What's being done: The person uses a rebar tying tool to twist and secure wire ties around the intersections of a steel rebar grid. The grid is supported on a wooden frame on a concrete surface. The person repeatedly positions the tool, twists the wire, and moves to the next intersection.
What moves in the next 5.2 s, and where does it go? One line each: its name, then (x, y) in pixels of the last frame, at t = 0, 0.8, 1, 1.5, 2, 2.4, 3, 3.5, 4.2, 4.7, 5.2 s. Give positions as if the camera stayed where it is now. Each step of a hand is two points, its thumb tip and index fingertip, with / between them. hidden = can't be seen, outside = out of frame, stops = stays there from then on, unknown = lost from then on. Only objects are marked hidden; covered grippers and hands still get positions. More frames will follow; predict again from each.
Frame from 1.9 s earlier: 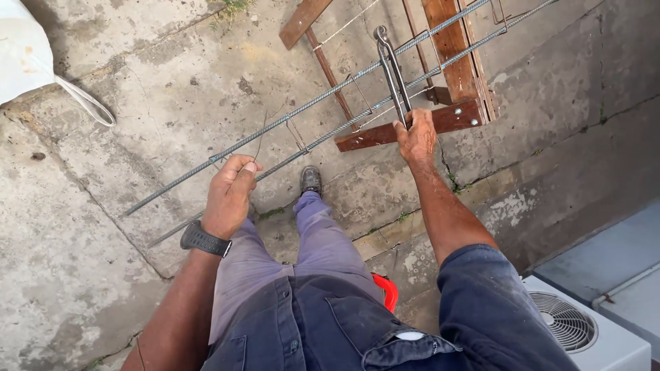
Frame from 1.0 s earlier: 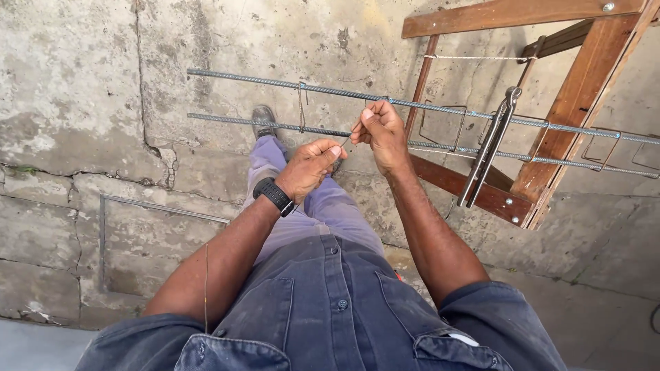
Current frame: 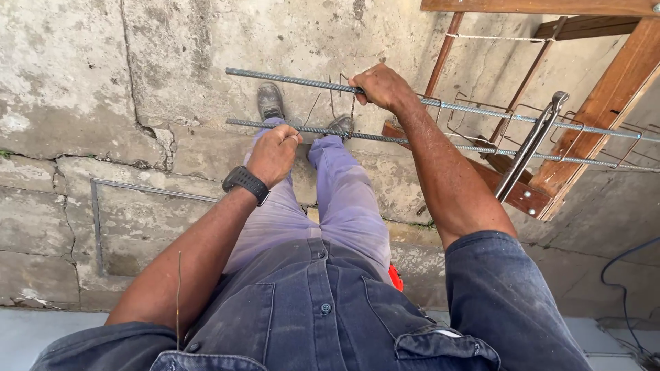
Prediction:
thin piece of tie wire: (308, 114) (352, 77) (354, 76) (355, 86) (360, 101) (359, 103) (354, 100) (354, 101) (356, 94) (357, 98) (363, 97)
left hand: (293, 141)/(302, 143) (348, 104)/(353, 97) (350, 104)/(353, 111) (352, 99)/(354, 112) (351, 103)/(356, 106) (349, 105)/(356, 98) (349, 105)/(352, 100) (350, 105)/(353, 102) (352, 106)/(354, 105) (355, 107)/(350, 117) (357, 109)/(354, 113)
right hand: (353, 89)/(360, 106) (349, 85)/(352, 85) (350, 80)/(357, 83) (368, 72)/(357, 79) (358, 98)/(354, 85) (360, 103)/(357, 94) (356, 101)/(368, 95) (357, 108)/(362, 111) (352, 90)/(361, 90) (357, 105)/(365, 90) (365, 100)/(375, 90)

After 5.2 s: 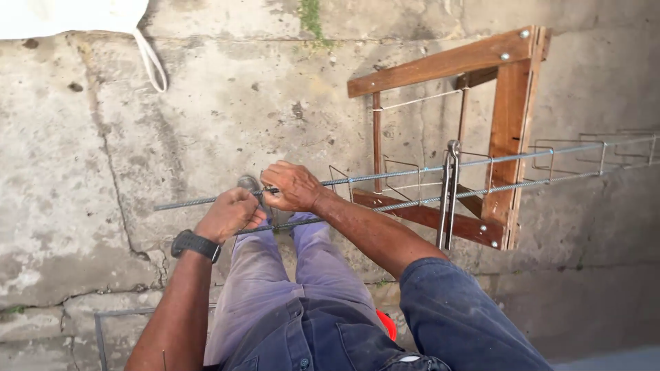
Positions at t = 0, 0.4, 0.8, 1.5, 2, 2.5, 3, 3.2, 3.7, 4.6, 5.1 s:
long steel tying pincers: (449, 195) (449, 195) (449, 195) (449, 195) (449, 195) (449, 195) (449, 195) (449, 195) (449, 195) (479, 149) (310, 132)
thin piece of tie wire: (262, 193) (266, 189) (268, 182) (269, 168) (274, 146) (256, 175) (281, 180) (282, 179) (266, 175) (262, 172) (255, 164)
left hand: (257, 204)/(261, 206) (254, 197)/(263, 194) (264, 178)/(266, 176) (273, 170)/(277, 170) (255, 138)/(265, 159) (223, 145)/(229, 156) (268, 191)/(264, 188) (282, 184)/(271, 183) (265, 179)/(264, 179) (260, 170)/(264, 184) (276, 210)/(260, 216)
right hand: (263, 195)/(269, 185) (262, 195)/(270, 185) (263, 182)/(271, 187) (269, 182)/(273, 182) (257, 184)/(263, 180) (266, 176)/(277, 177) (292, 175)/(301, 174) (282, 178)/(294, 176) (276, 151)/(278, 149) (466, 156)/(459, 151) (345, 125)/(362, 111)

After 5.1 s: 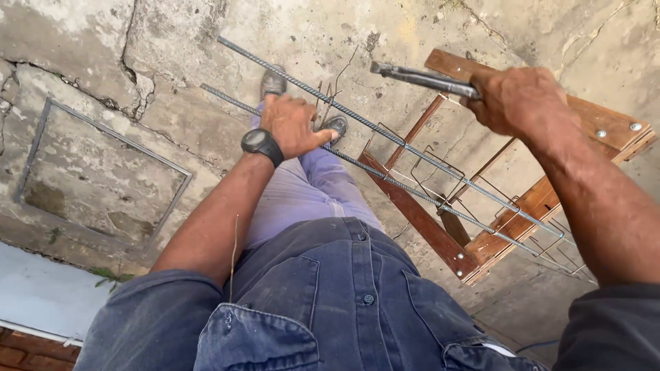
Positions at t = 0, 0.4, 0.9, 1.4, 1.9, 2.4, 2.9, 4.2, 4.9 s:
long steel tying pincers: (438, 83) (368, 59) (364, 49) (378, 63) (306, 52) (304, 88) (300, 81) (466, 33) (400, 75)
thin piece of tie wire: (341, 72) (326, 92) (339, 79) (338, 90) stops
left hand: (331, 130)/(309, 124) (320, 131)/(320, 130) (318, 137)/(319, 137) (322, 135)/(322, 134) (321, 133)/(319, 136) (321, 131)/(322, 132) (322, 132)/(324, 135) (330, 130)/(323, 97) (322, 129)/(332, 90)
right hand: (464, 99)/(487, 96) (399, 44)/(415, 47) (405, 53)/(416, 48) (421, 41)/(431, 44) (345, 60)/(370, 38) (343, 71)/(360, 74) (345, 73)/(372, 72) (484, 58)/(513, 75) (435, 82)/(410, 57)

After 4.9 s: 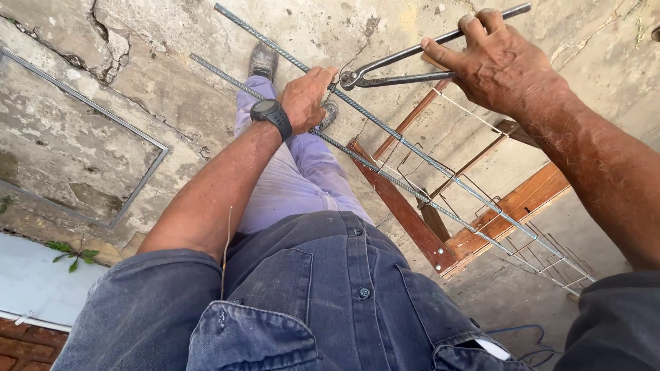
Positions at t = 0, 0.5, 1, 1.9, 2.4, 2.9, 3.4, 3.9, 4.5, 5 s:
long steel tying pincers: (423, 62) (396, 52) (388, 46) (386, 44) (385, 43) (384, 44) (407, 74) (415, 78) (433, 72) (434, 45)
thin piece of tie wire: (348, 64) (348, 64) (327, 83) (327, 81) (326, 81) (326, 80) (356, 60) (362, 57) hidden hidden
left hand: (322, 112)/(336, 71) (321, 115)/(332, 75) (322, 116)/(332, 80) (318, 113)/(334, 76) (321, 112)/(336, 72) (317, 107)/(336, 77) (318, 102)/(340, 77) (337, 111)/(335, 66) (420, 80)/(401, 69) (405, 73)/(398, 65)
right hand: (451, 74)/(428, 44) (432, 62)/(405, 28) (448, 25)/(409, 3) unknown

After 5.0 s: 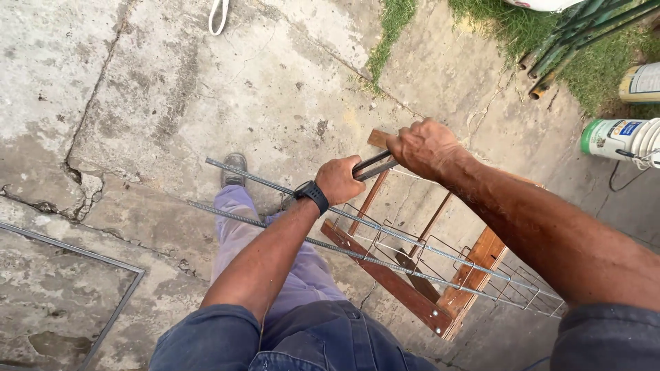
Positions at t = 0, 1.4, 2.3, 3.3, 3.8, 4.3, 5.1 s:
long steel tying pincers: (379, 163) (392, 303) (463, 274) (466, 287) stops
thin piece of tie wire: hidden (406, 190) (393, 271) (362, 256) (368, 258) (367, 270) (360, 260)
left hand: (363, 182)/(356, 177) (397, 198)/(403, 195) (390, 277)/(393, 274) (352, 259)/(354, 259) (364, 266)/(353, 272) (360, 263)/(356, 264) (364, 263)/(356, 264)
right hand: (415, 155)/(410, 153) (397, 330)/(397, 344) (432, 300)/(450, 298) (370, 246)/(372, 246) (381, 248)/(383, 248) (375, 286)/(371, 288) (365, 263)/(371, 264)

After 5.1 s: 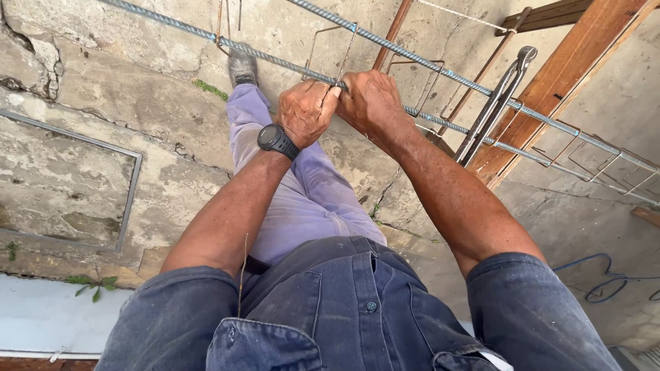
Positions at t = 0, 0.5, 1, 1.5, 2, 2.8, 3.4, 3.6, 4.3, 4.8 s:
long steel tying pincers: (496, 107) (496, 107) (496, 107) (496, 107) (496, 107) (496, 107) (496, 107) (496, 107) (496, 107) (493, 144)
left hand: (337, 88)/(328, 94) (336, 89)/(326, 103) (333, 92)/(324, 104) (335, 92)/(323, 104) (337, 104)/(330, 90) (329, 96)/(332, 98) (329, 94)/(333, 94) (328, 95)/(333, 92) (353, 68)/(331, 71) (349, 74)/(334, 80)
right hand: (345, 96)/(354, 97) (344, 78)/(344, 75) (351, 106)/(340, 93) (338, 91)/(339, 76) (332, 90)/(341, 87) (333, 88)/(341, 84) (329, 83)/(343, 84) (327, 82)/(336, 82) (435, 111)/(467, 98) (467, 171)/(469, 158)

